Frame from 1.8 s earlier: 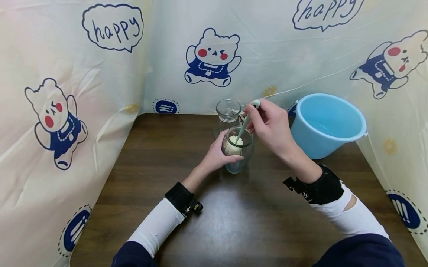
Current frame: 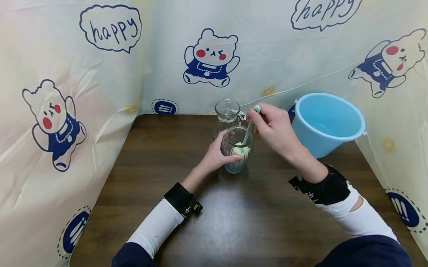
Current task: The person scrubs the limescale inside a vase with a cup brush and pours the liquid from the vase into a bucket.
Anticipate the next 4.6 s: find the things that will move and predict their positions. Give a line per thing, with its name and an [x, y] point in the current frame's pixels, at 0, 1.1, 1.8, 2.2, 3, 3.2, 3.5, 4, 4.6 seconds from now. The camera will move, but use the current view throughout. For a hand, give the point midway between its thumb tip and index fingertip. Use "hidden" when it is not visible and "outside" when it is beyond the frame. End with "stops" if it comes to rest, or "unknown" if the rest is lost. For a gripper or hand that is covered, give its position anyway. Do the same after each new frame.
green-handled sponge cup brush: [247, 135] [249, 131] [246, 128] [242, 128] [238, 133] [240, 133] [241, 133] [244, 133] [242, 141]
right hand: [242, 117] [244, 116] [242, 111] [237, 113] [233, 118] [237, 116] [236, 118] [240, 115] [235, 126]

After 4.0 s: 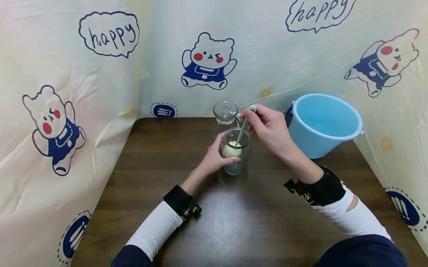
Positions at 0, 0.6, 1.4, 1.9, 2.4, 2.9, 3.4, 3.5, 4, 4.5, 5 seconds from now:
green-handled sponge cup brush: [241, 133] [239, 142] [245, 140] [245, 136] [244, 132] [243, 133] [238, 135] [237, 134] [235, 139] [237, 140] [240, 137]
right hand: [236, 116] [232, 128] [239, 125] [240, 120] [239, 115] [237, 117] [233, 120] [232, 119] [230, 126] [232, 127] [234, 121]

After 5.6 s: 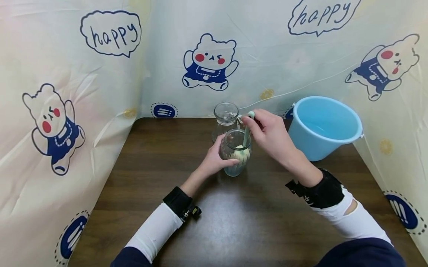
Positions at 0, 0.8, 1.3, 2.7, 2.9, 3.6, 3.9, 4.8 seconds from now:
green-handled sponge cup brush: [245, 139] [248, 132] [278, 111] [314, 202] [316, 207] [316, 211] stops
left hand: [228, 147] [228, 148] [227, 147] [228, 148] [228, 148] [228, 149] [228, 149] [209, 141]
right hand: [239, 122] [249, 109] [302, 80] [283, 166] [282, 170] [282, 178] [282, 174] [244, 145]

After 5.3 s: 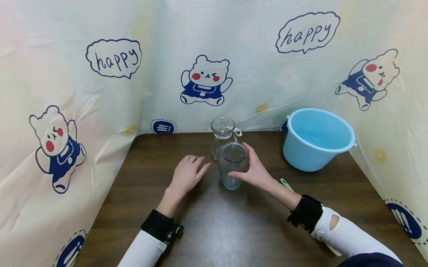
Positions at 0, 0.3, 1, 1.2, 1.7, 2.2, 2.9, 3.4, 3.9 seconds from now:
tall ribbed gray glass vase: [233, 166] [233, 167] [252, 162] [272, 161] [329, 166] [382, 160] [393, 120] [369, 110] [370, 109]
left hand: [201, 162] [199, 163] [201, 166] [203, 165] [203, 165] [202, 165] [203, 169] [205, 173] [205, 173]
right hand: [230, 157] [228, 158] [248, 153] [268, 152] [331, 152] [392, 145] [395, 103] [348, 104] [332, 121]

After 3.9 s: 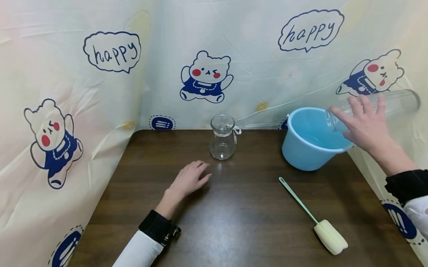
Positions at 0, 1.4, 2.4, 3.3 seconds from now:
tall ribbed gray glass vase: [372, 110] [382, 131] [312, 160] [264, 137]
right hand: [333, 121] [366, 127] [306, 155] [262, 125]

